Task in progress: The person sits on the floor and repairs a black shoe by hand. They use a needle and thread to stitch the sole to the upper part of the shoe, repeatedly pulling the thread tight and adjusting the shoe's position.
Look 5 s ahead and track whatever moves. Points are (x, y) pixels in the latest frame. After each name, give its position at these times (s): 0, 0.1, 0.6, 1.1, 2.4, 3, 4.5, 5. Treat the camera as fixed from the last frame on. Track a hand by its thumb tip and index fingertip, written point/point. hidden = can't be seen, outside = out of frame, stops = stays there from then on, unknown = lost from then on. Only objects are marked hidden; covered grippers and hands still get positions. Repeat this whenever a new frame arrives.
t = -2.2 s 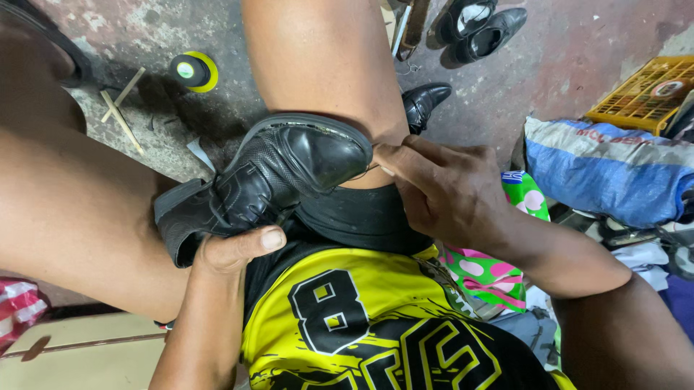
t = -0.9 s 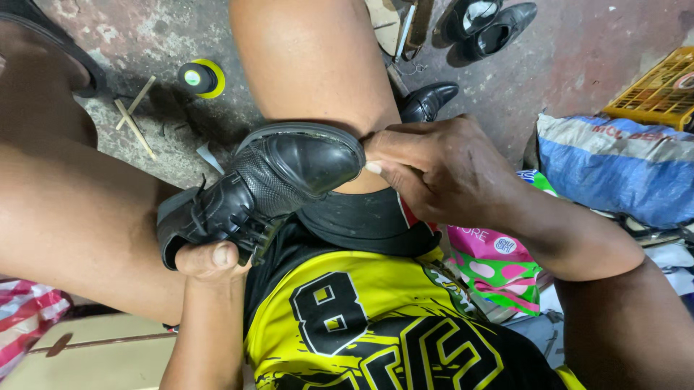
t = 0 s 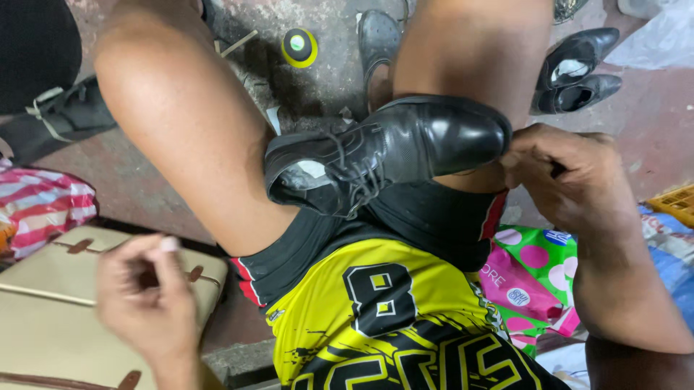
black leather lace-up shoe: (388, 149) (391, 146) (400, 139) (402, 142) (395, 144) (388, 145) (372, 139) (369, 146)
stitching awl needle: hidden hidden (564, 155) hidden hidden (513, 152) (520, 134) (511, 147)
black stitching thread: (217, 241) (220, 233) (241, 187) (201, 187) (205, 216) (218, 185) (473, 156) (471, 164)
left hand: (181, 240)/(168, 242) (265, 236)/(246, 224) (276, 206)/(260, 205) (137, 191)/(131, 200) (322, 195)/(310, 177) (303, 184)/(305, 181) (373, 146)/(385, 131) (369, 146)/(380, 133)
right hand: (511, 156)/(509, 158) (512, 153)/(511, 155) (520, 145)/(517, 147) (521, 145)/(517, 147) (513, 142)/(514, 147) (525, 159)/(516, 147) (513, 143)/(527, 126) (503, 157)/(516, 139)

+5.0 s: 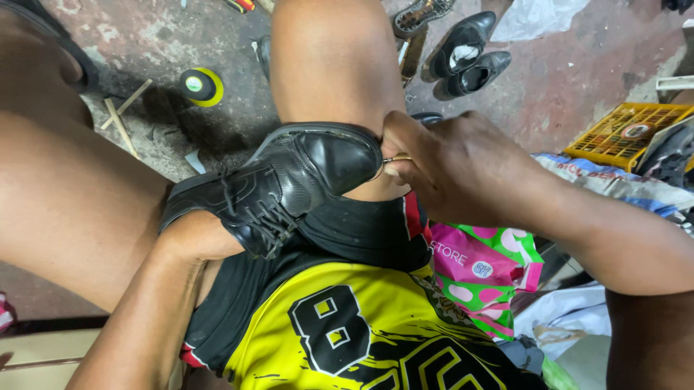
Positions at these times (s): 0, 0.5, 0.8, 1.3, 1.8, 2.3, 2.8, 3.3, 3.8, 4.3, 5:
stitching awl needle: (398, 158) (401, 158) (396, 159) (389, 166) (402, 153) (399, 154) (407, 147) (397, 151) (388, 155) (392, 158) (380, 160)
left hand: (274, 185)/(284, 167) (273, 186)/(282, 169) (272, 185)/(281, 169) (272, 182)/(281, 167) (263, 185)/(271, 172) (253, 188)/(260, 178) (251, 188)/(256, 180) (250, 188)/(257, 181) (249, 188)/(255, 183) stops
right hand: (394, 169)/(400, 149) (393, 168)/(402, 151) (390, 169)/(398, 148) (384, 175)/(392, 152) (399, 165)/(400, 139) (395, 167)/(406, 139) (390, 168)/(421, 139) (397, 175)/(399, 154) (388, 173)/(414, 145) (405, 166)/(399, 150) (382, 175)/(395, 147)

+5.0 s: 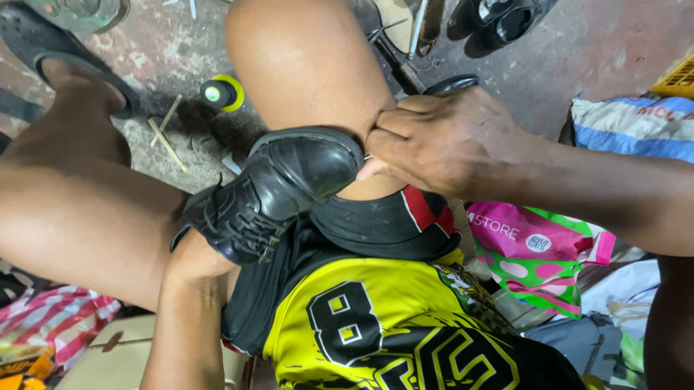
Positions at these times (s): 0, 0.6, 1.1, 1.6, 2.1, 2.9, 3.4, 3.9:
black leather lace-up shoe: (269, 192) (267, 191) (270, 193) (272, 188) (263, 196) (271, 196) (273, 185) (263, 227)
stitching awl needle: (368, 158) hidden hidden (367, 158) (384, 191) hidden hidden hidden
black stitching thread: hidden (357, 172) (365, 175) (359, 171) (353, 167) (177, 265) hidden hidden
left hand: (248, 197)/(257, 193) (246, 196)/(255, 194) (245, 195)/(255, 195) (248, 196)/(259, 197) (245, 196)/(257, 198) (193, 293)/(196, 285) (200, 234)/(260, 184) (184, 249)/(261, 174)
right hand: (371, 175)/(382, 141) (382, 179)/(374, 149) (385, 168)/(383, 172) (377, 174)/(399, 140) (387, 213)/(405, 226) (354, 205)/(326, 140) (354, 209)/(326, 140) (313, 302)/(258, 202)

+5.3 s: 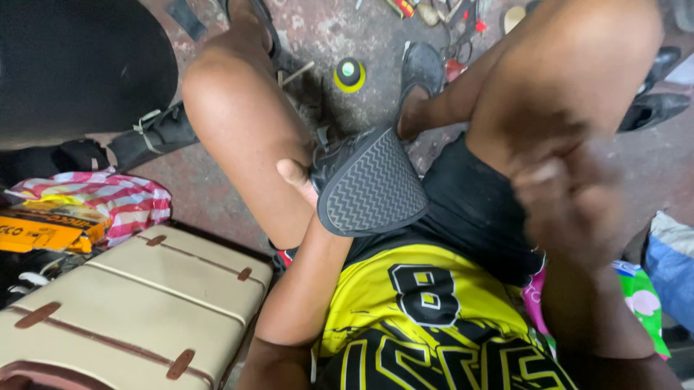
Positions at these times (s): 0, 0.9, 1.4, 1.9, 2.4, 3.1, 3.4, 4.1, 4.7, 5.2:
black leather lace-up shoe: (363, 182) (369, 185) (375, 182) (377, 181) (375, 168) (393, 148) (386, 150) (392, 157) (402, 145) (405, 143)
left hand: (279, 171)/(367, 136) (286, 177)/(366, 137) (298, 177)/(373, 138) (305, 181)/(373, 139) (352, 199)/(380, 139) (428, 187)/(434, 141) (458, 185)/(452, 166) (463, 181)/(457, 164) (441, 191)/(450, 148) (434, 184)/(445, 135)
right hand: (510, 175)/(516, 170) (459, 265)/(454, 275) (450, 249)/(449, 238) (417, 253)/(391, 228) (450, 240)/(422, 211) (525, 189)/(504, 167) (517, 191)/(495, 172) (509, 178)/(506, 169) (519, 168)/(520, 167) (520, 163)/(523, 157)

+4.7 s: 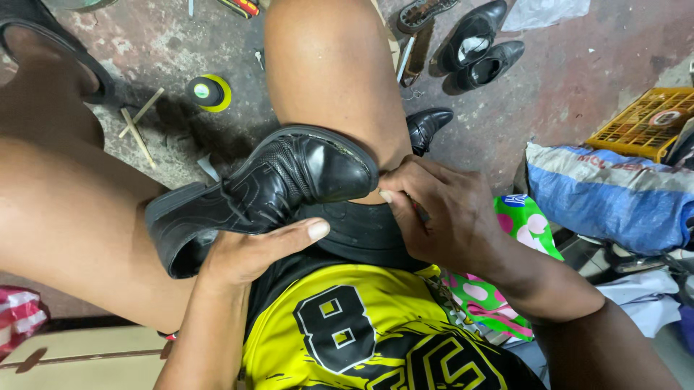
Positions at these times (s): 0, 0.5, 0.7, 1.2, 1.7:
black leather lace-up shoe: (264, 193) (264, 193) (263, 191) (264, 191) (278, 186)
stitching awl needle: (418, 211) (425, 202) (429, 194) (426, 181) (423, 170)
left hand: (323, 231)/(319, 180) (311, 229)/(308, 169) (296, 228)/(299, 173) (235, 275)/(235, 263) (78, 346)/(15, 347)
right hand: (391, 188)/(391, 188) (391, 181)/(391, 176) (391, 178)/(387, 168) (392, 175)/(388, 162) (389, 163)/(388, 156)

